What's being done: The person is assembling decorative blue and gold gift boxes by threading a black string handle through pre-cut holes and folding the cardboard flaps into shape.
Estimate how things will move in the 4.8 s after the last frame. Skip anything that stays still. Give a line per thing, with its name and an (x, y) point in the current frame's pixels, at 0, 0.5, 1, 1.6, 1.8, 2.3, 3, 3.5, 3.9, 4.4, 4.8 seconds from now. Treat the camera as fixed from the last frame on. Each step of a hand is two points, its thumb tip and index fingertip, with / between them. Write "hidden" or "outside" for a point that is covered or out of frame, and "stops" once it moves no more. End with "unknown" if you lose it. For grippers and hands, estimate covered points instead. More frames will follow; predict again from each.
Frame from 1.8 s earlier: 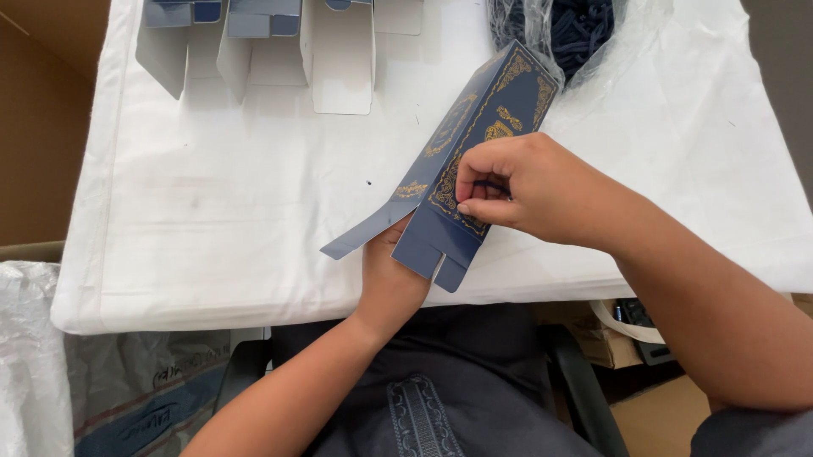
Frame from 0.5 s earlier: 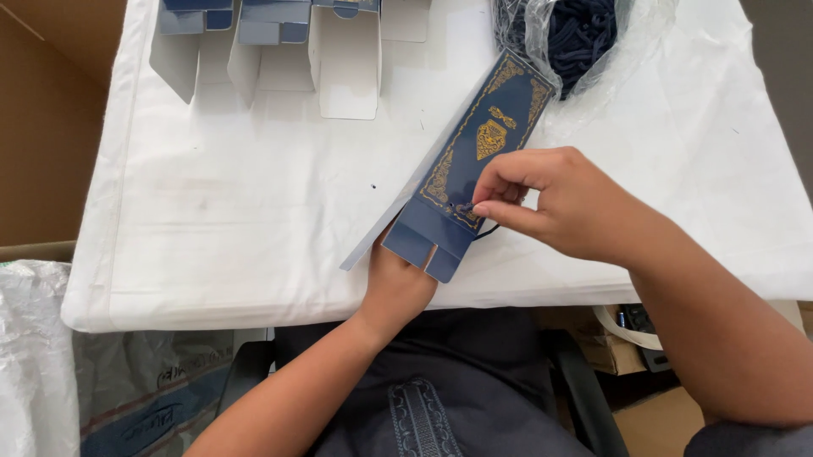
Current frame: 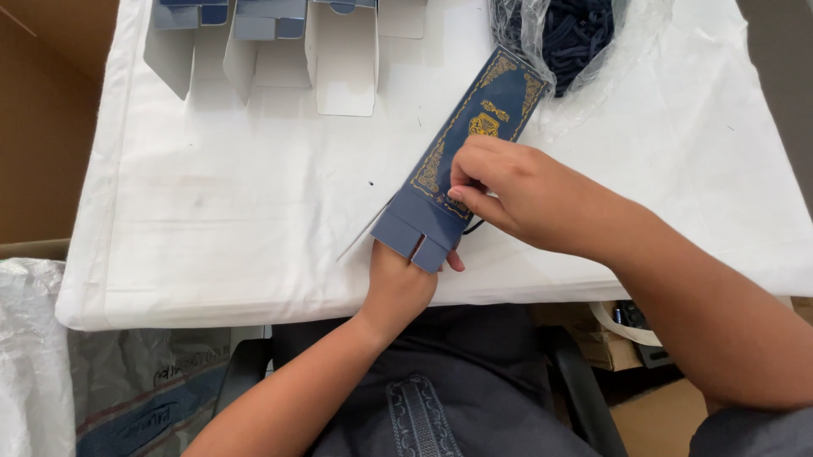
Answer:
dark string handle: (473, 218) (468, 220) (467, 227) (468, 209) (468, 215) (464, 220) (463, 208) (464, 209) (466, 202) (482, 203) (485, 214)
left hand: (442, 234)/(458, 246) (437, 234)/(445, 241) (431, 221)/(445, 238) (433, 215)/(441, 244) (434, 211)/(443, 240) (432, 211)/(439, 232) (438, 220)/(441, 231) (432, 214)/(441, 212) (434, 209)/(447, 204) (437, 216)/(455, 207) (421, 235)/(443, 224)
right hand: (459, 189)/(469, 197) (448, 189)/(460, 193) (432, 190)/(448, 195) (464, 198)/(469, 197) (452, 191)/(460, 190) (448, 191)/(453, 189) (455, 191)/(460, 194) (454, 196)/(458, 194) (456, 194)/(457, 190) (484, 202)/(467, 178) (457, 262)/(447, 159)

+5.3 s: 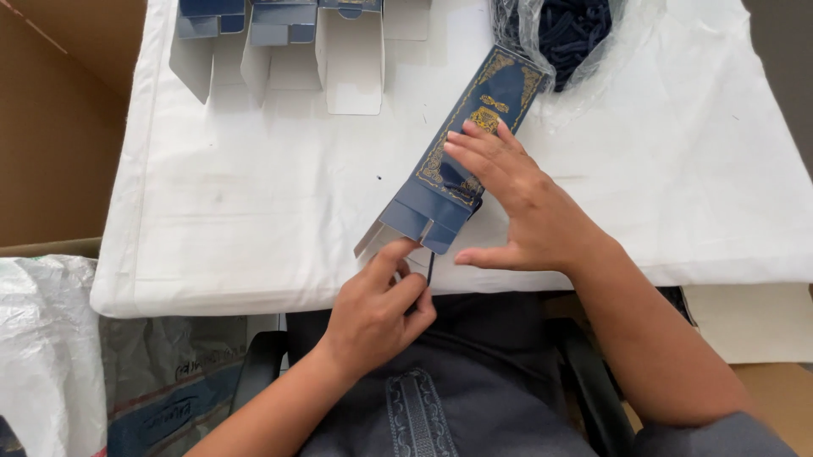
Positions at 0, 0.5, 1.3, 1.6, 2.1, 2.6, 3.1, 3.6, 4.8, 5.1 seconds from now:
blue and gold gift box: (469, 149) (466, 155) (459, 156) (455, 155) (444, 147) (435, 147) (434, 148) (432, 146) (440, 145) (444, 140)
dark string handle: (460, 221) (476, 217) (470, 218) (457, 224) (399, 232) (368, 219) (367, 216) (374, 220) (377, 207) (379, 208)
left hand: (418, 285)/(413, 293) (476, 278)/(463, 268) (428, 230)/(426, 259) (427, 230)/(420, 251) (390, 236)/(390, 238) (361, 228)/(357, 229) (364, 225)/(361, 231) (373, 230)/(363, 245) (374, 217)/(377, 212) (371, 212)/(375, 210)
right hand: (453, 260)/(448, 149) (464, 252)/(460, 248) (450, 258)/(446, 256) (441, 244)/(445, 241) (409, 209)/(408, 218) (363, 198)/(364, 199) (362, 196)/(394, 200) (350, 204)/(408, 156) (373, 194)/(386, 199) (376, 199)/(378, 205)

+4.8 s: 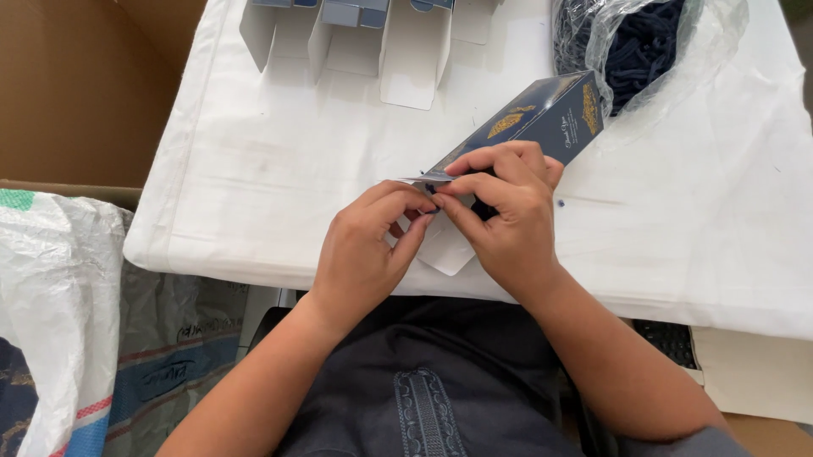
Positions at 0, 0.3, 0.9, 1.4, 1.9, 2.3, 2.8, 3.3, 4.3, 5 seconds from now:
dark string handle: (434, 203) (437, 205) (433, 205) (433, 207) (438, 202) (436, 201) (435, 202) (442, 211) (446, 214) (436, 231)
left hand: (429, 212)/(433, 208) (428, 207)/(432, 206) (427, 206)/(426, 205) (422, 207)/(425, 206) (430, 202)/(432, 196) (433, 208)/(429, 198) (428, 203)/(425, 206) (438, 214)/(432, 214) (447, 226)/(440, 195) (432, 229)/(424, 231)
right hand: (435, 189)/(445, 197) (437, 195)/(436, 201) (440, 204)/(445, 205) (443, 205)/(444, 207) (446, 196)/(447, 202) (441, 196)/(445, 201) (445, 209)/(440, 200) (446, 209)/(459, 212) (457, 205)/(459, 208) (452, 223)/(459, 226)

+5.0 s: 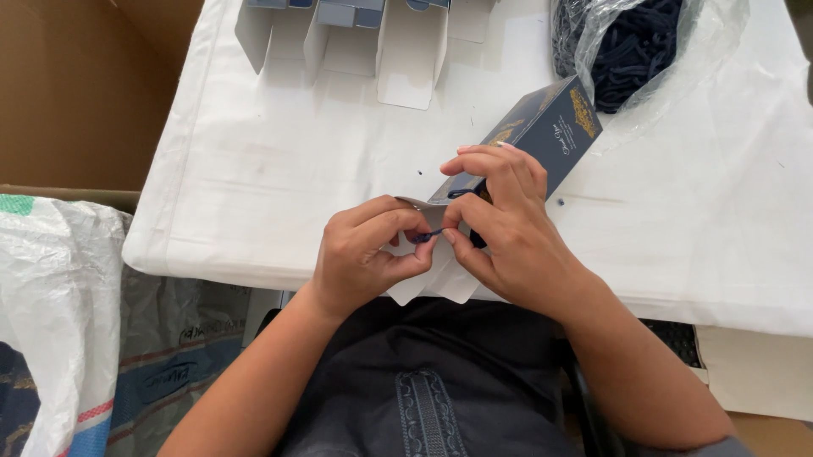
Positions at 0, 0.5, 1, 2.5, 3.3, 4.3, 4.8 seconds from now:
blue and gold gift box: (517, 163) (520, 162) (526, 160) (526, 169) (528, 169) (526, 164) (528, 186)
dark string handle: (432, 234) (431, 232) (435, 231) (435, 244) (434, 242) (464, 222) (489, 248)
left hand: (428, 231)/(420, 233) (419, 232)/(416, 232) (439, 237)/(425, 231) (424, 238)/(425, 244) (418, 236)/(420, 241) (419, 213)/(431, 195) (423, 250)/(469, 209)
right hand: (448, 225)/(455, 228) (457, 221)/(459, 226) (435, 237)/(448, 228) (456, 230)/(467, 252) (461, 227)/(473, 248) (461, 194)/(459, 167) (486, 216)/(499, 229)

